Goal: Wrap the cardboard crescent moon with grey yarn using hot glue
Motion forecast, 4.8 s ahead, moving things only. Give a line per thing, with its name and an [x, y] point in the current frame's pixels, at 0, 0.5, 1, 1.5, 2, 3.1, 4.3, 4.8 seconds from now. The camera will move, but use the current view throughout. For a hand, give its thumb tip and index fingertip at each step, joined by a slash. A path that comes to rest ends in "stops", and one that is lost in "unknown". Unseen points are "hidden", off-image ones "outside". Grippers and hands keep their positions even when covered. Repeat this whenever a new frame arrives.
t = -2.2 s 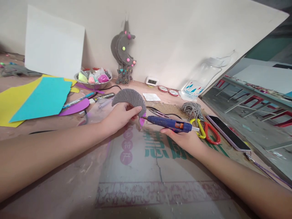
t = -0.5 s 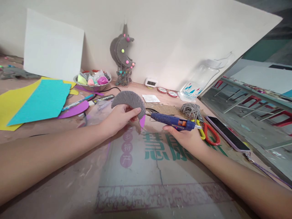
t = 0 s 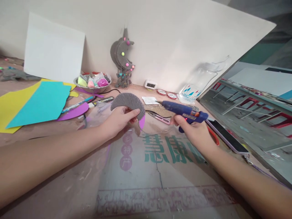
grey yarn-wrapped crescent moon: [131, 101] [132, 101] [132, 101] [130, 99] [132, 102] [137, 105] [138, 107] [139, 108]
blue hot glue gun: [185, 111] [166, 90] [161, 96] stops
loose grey yarn strand: [154, 134] [154, 134] [154, 134] [153, 130] [152, 126] [147, 127] [150, 126] [152, 125]
left hand: [141, 108]/[136, 119] [141, 109]/[135, 119] [141, 109]/[136, 119] [140, 107]/[135, 117] [142, 111]/[136, 121] [146, 117]/[137, 125] [147, 120]/[138, 128] [147, 122]/[139, 131]
right hand: [175, 115]/[174, 124] [164, 95]/[165, 95] [164, 103]/[168, 97] [146, 140]/[147, 133] [157, 121]/[157, 124] [151, 127]/[149, 129] [152, 125]/[153, 127] [153, 123]/[153, 126]

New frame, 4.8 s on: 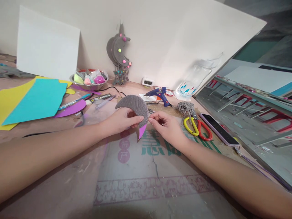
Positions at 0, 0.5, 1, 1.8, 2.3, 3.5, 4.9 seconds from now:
left hand: [144, 117]/[136, 126] [144, 113]/[137, 123] [144, 112]/[135, 120] [145, 115]/[137, 124] [146, 116]/[136, 125] stops

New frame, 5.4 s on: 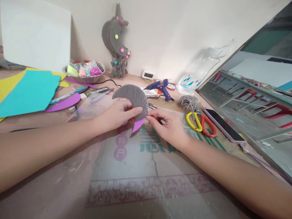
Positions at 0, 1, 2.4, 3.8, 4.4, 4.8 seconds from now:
grey yarn-wrapped crescent moon: [136, 96] [136, 95] [134, 94] [132, 92] [130, 90] [130, 95]
loose grey yarn strand: [146, 117] [146, 118] [148, 113] [156, 105] [149, 111] [152, 104]
left hand: [144, 108]/[131, 122] [144, 111]/[131, 122] [142, 106]/[133, 120] [141, 101]/[131, 115] [138, 98]/[132, 112] [141, 104]/[140, 111]
right hand: [148, 117]/[146, 118] [148, 119]/[147, 121] [149, 113]/[145, 113] [169, 100]/[165, 110] [150, 116]/[153, 125] [159, 101]/[153, 103]

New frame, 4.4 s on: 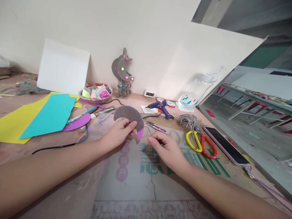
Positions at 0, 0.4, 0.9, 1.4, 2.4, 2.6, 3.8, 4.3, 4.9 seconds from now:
grey yarn-wrapped crescent moon: [132, 114] [132, 119] [135, 125] [135, 115] [129, 113] [129, 112] [126, 111] stops
blue hot glue gun: [160, 106] [160, 106] [160, 106] [160, 106] [159, 105] [160, 104] [167, 132] [165, 134] [165, 134]
loose grey yarn strand: [148, 133] [151, 126] [139, 135] stops
left hand: [138, 121]/[133, 132] [141, 127]/[140, 132] [143, 134]/[138, 143] unknown
right hand: [149, 137]/[151, 145] [156, 124]/[152, 125] [142, 135]/[140, 135] [141, 125]/[143, 127] [162, 114]/[163, 107] [164, 113]/[163, 107] [160, 137]/[159, 135] [156, 139]/[160, 138] [156, 138]/[160, 137]

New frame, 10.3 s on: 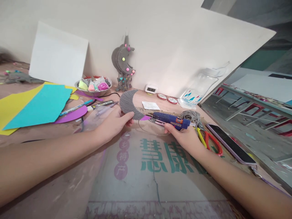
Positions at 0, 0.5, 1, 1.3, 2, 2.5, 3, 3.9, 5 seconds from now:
grey yarn-wrapped crescent moon: [127, 103] [128, 104] [129, 103] [127, 104] [136, 111] [138, 113] [134, 108] [140, 115] [137, 113]
blue hot glue gun: [172, 120] [173, 99] [161, 100] [163, 101] stops
loose grey yarn strand: [143, 130] [143, 130] [143, 130] [146, 131] [155, 136] [160, 127] [159, 131] [156, 129] [152, 134]
left hand: [135, 113]/[132, 118] [136, 112]/[134, 116] [136, 111]/[134, 116] [135, 110]/[133, 107] [142, 131]/[138, 119] [143, 131]/[137, 121] [143, 125]/[133, 116] [137, 115]/[136, 123] [141, 116]/[139, 101]
right hand: [166, 123]/[168, 132] [168, 102]/[168, 103] [162, 104]/[165, 102] [163, 123]/[162, 117] [158, 132]/[155, 131] [163, 125]/[161, 128] [163, 129]/[161, 131] [161, 127]/[159, 129] [153, 135]/[152, 137]

